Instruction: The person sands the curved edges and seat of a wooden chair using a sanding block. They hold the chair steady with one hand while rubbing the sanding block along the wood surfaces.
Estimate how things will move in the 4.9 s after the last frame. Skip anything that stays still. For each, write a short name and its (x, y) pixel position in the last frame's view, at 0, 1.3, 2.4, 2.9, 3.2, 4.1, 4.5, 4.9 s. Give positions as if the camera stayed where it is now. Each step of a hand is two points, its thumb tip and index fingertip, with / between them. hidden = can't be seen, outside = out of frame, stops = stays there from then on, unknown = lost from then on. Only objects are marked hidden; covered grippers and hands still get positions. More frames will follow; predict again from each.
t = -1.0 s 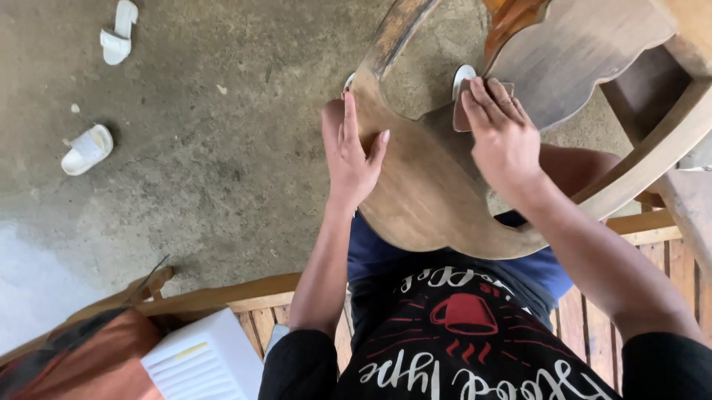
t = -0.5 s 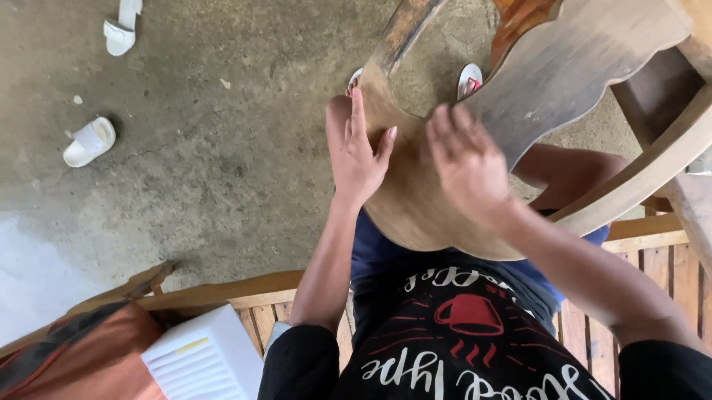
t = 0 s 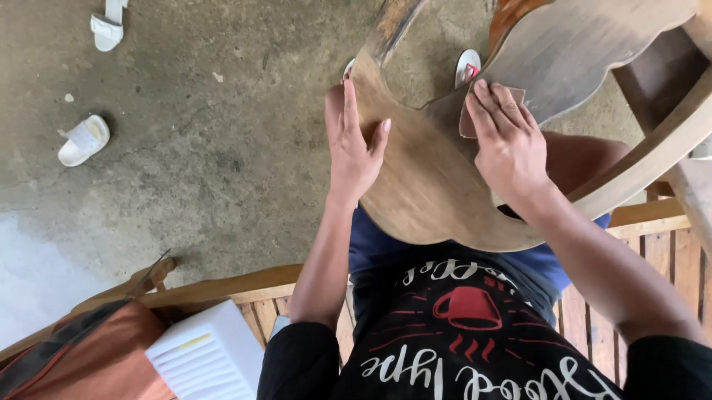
brown sandpaper block: (489, 112) (451, 129) (492, 124) (498, 115) (504, 115) (470, 138) (507, 89) (515, 122)
wooden chair: (528, 91) (510, 107) (523, 101) (518, 103) (518, 104) (524, 106) stops
left hand: (387, 125)/(347, 82) (388, 124)/(347, 82) (376, 128)/(343, 93) (380, 128)/(345, 91) (382, 124)/(347, 86) (378, 133)/(348, 96) (377, 137)/(347, 100) (379, 138)/(348, 104)
right hand: (478, 138)/(461, 112) (481, 117)/(466, 95) (481, 144)/(468, 120) (480, 136)/(467, 112) (491, 141)/(476, 110) (484, 131)/(468, 99) (519, 107)/(492, 69) (631, 23)/(637, 21)

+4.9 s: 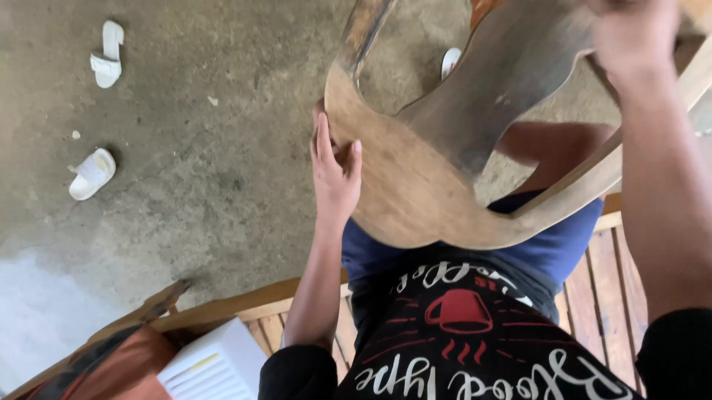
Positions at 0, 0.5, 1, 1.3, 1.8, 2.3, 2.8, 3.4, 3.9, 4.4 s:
brown sandpaper block: (487, 111) (499, 158) (509, 135) (487, 139) (496, 125) (478, 170) (525, 131) (494, 170) (481, 190) (484, 164)
left hand: (355, 141)/(319, 111) (472, 174)/(493, 153) (388, 156)/(368, 133) (364, 154)/(329, 132) stops
right hand: outside (515, 156)/(499, 138) (487, 149)/(489, 119) (502, 150)/(486, 115) (497, 148)/(483, 122) (487, 174)/(472, 148) (517, 148)/(503, 125) (485, 186)/(468, 167) (492, 190)/(471, 167) (474, 180)/(456, 160)

